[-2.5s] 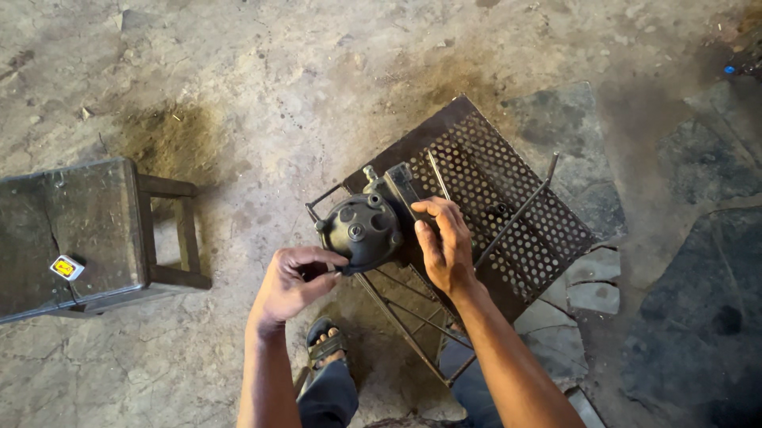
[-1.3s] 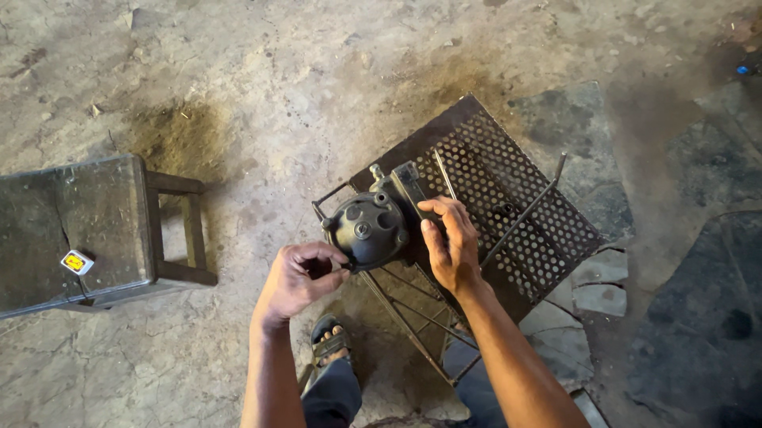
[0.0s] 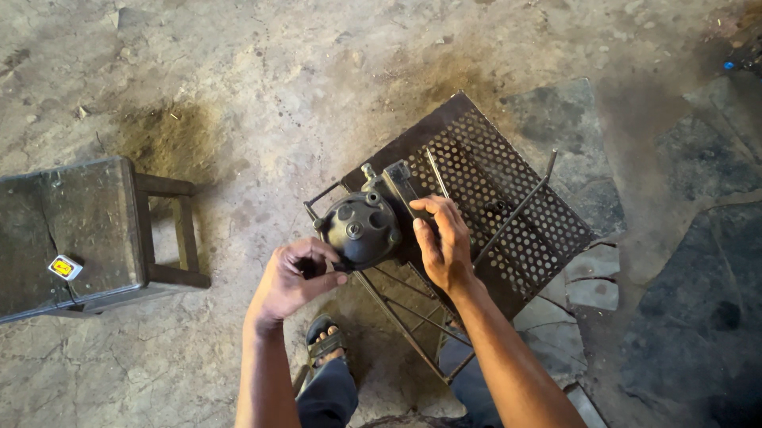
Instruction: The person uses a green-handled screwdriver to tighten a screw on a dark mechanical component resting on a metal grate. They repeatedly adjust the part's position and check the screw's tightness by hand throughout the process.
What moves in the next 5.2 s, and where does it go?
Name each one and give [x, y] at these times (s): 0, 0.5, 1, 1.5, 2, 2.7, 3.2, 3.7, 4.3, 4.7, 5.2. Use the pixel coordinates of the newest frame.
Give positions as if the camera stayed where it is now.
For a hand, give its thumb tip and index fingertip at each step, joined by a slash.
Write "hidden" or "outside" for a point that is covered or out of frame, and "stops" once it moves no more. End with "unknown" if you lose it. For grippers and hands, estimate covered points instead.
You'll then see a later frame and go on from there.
small dark bolt: hidden hidden hidden hidden hidden hidden [493, 209] [462, 188] [375, 198] [367, 194] [368, 197]
left hand: [343, 280]/[334, 265] [340, 278]/[334, 266] [339, 276]/[336, 265] [316, 249]/[314, 242] [313, 234]/[309, 230] [312, 231]/[309, 228] [311, 232]/[307, 227] [319, 233]/[312, 224] stops
right hand: [421, 220]/[418, 204] [421, 221]/[418, 205] [421, 222]/[418, 206] [417, 222]/[414, 205] [420, 218]/[420, 202] [484, 218]/[488, 199] [488, 215]/[493, 208] [464, 193]/[470, 184] [379, 201]/[378, 192] [372, 202]/[373, 191] [367, 205]/[372, 189]

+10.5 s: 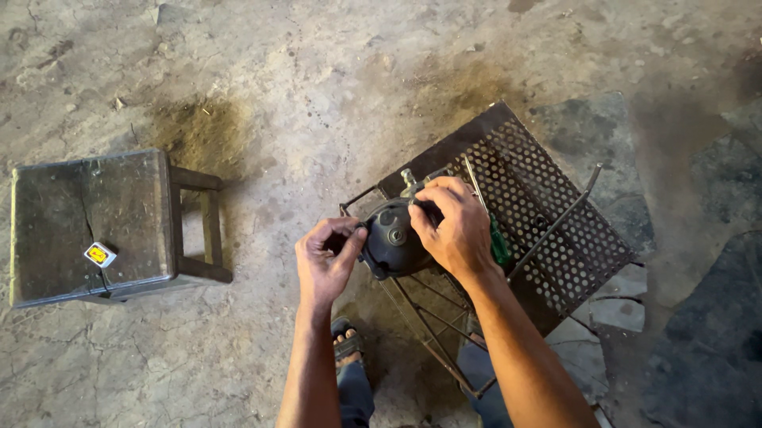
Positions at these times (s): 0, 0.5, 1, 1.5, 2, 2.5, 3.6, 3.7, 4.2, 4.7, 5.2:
green-handled screwdriver: [486, 210] [486, 210] [486, 210] [486, 210] [486, 210] [486, 210] [485, 211] [485, 213] [523, 196] [508, 225] [470, 233]
left hand: [361, 230]/[355, 226] [361, 231]/[356, 226] [361, 232]/[355, 226] [361, 231]/[356, 226] [361, 233]/[356, 222] [363, 236]/[356, 221] [363, 229]/[355, 220] [363, 230]/[355, 221] [361, 230]/[354, 222] [360, 235]/[359, 221] [370, 236]/[369, 218]
right hand: [414, 206]/[420, 194] [414, 207]/[420, 192] [415, 208]/[419, 194] [413, 205]/[421, 192] [414, 208]/[417, 193] [413, 206]/[421, 194] [486, 232]/[499, 214] [487, 235]/[497, 216] [531, 198]/[552, 192] [526, 223]/[582, 183] [491, 232]/[535, 194]

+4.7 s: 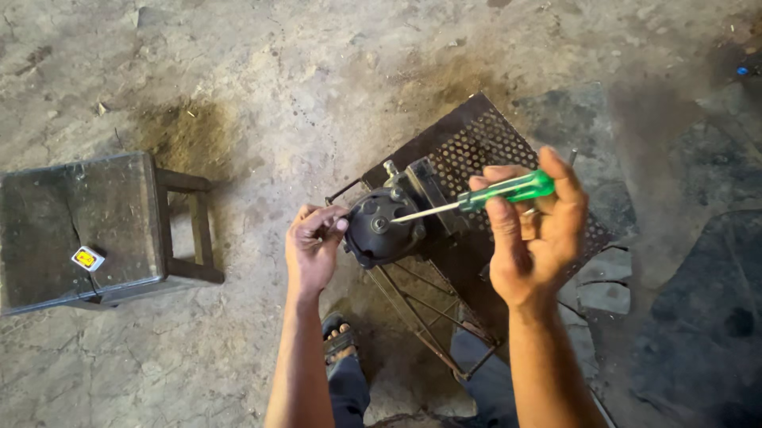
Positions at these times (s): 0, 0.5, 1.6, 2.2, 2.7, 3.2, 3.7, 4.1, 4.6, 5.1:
green-handled screwdriver: [479, 200] [443, 208] [370, 211] [377, 192] [370, 208] [361, 193] [352, 197] [367, 213] [371, 215] [370, 188]
left hand: [345, 226]/[343, 212] [354, 225]/[352, 208] [377, 234]/[376, 217] [345, 225]/[337, 201] [387, 271]/[347, 195] [384, 270]/[347, 196] [381, 271]/[349, 197] [380, 273]/[347, 202] [378, 272]/[352, 202] [379, 273]/[354, 202]
right hand: [498, 200]/[548, 159] [465, 210]/[503, 170] [386, 196]/[385, 173] [390, 183]/[399, 152] [399, 163]/[378, 162] [385, 133]/[361, 127] [341, 131]/[355, 178] [410, 128]/[409, 179] [404, 149]/[383, 175] [379, 125]/[373, 146]

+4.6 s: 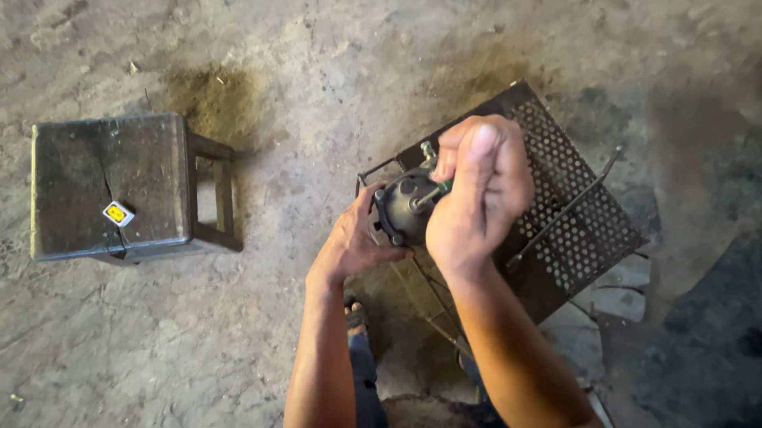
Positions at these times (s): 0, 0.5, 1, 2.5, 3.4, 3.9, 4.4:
green-handled screwdriver: [443, 188] [441, 161] [441, 181] [435, 166] [432, 187] stops
right hand: [479, 124]/[446, 151] [451, 98]/[437, 121] [447, 147]/[471, 166] [452, 91]/[428, 113] [425, 160]/[405, 133] [448, 201]/[426, 219] [459, 102]/[442, 148]

